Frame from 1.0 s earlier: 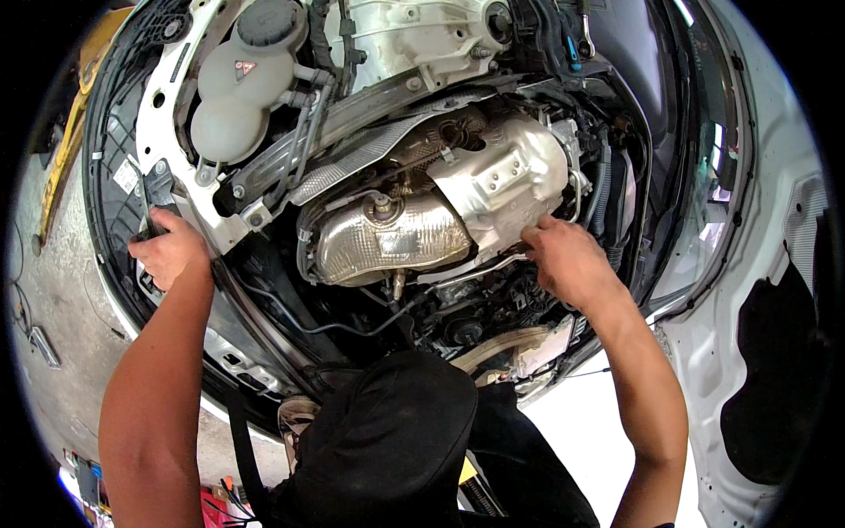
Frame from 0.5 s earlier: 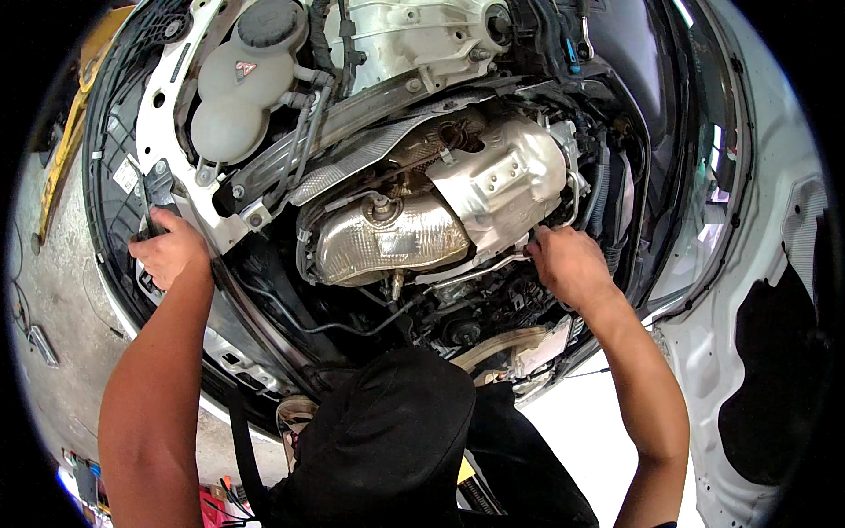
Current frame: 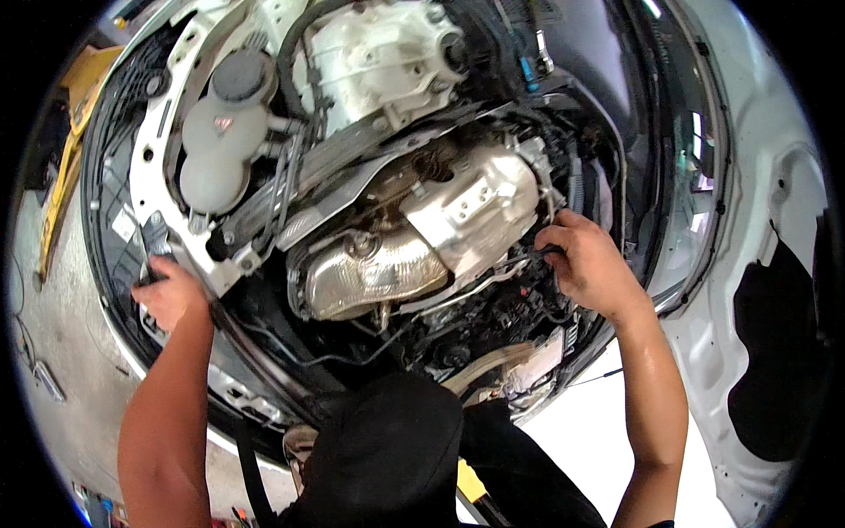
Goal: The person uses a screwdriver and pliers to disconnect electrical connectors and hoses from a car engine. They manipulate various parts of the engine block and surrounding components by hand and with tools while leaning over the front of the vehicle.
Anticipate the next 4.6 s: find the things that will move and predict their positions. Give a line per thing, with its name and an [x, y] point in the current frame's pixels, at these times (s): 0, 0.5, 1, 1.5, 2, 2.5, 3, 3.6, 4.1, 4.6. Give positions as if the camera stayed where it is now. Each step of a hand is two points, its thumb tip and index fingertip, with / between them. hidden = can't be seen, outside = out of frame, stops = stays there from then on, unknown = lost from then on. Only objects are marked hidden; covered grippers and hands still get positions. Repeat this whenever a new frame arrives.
long red-handled screwdriver: [144, 260] [144, 260] [144, 260] [144, 260] [144, 260] [144, 260] [144, 260] [175, 334] [550, 334] [554, 312]
right hand: [558, 264]/[546, 246] [586, 76]/[589, 78] [581, 223]/[585, 205] [507, 294]/[509, 300] [525, 249]/[519, 279] [525, 258]/[515, 271] [593, 371]/[580, 370] [515, 373]/[507, 357] [526, 380]/[518, 370] [572, 379]/[574, 371]

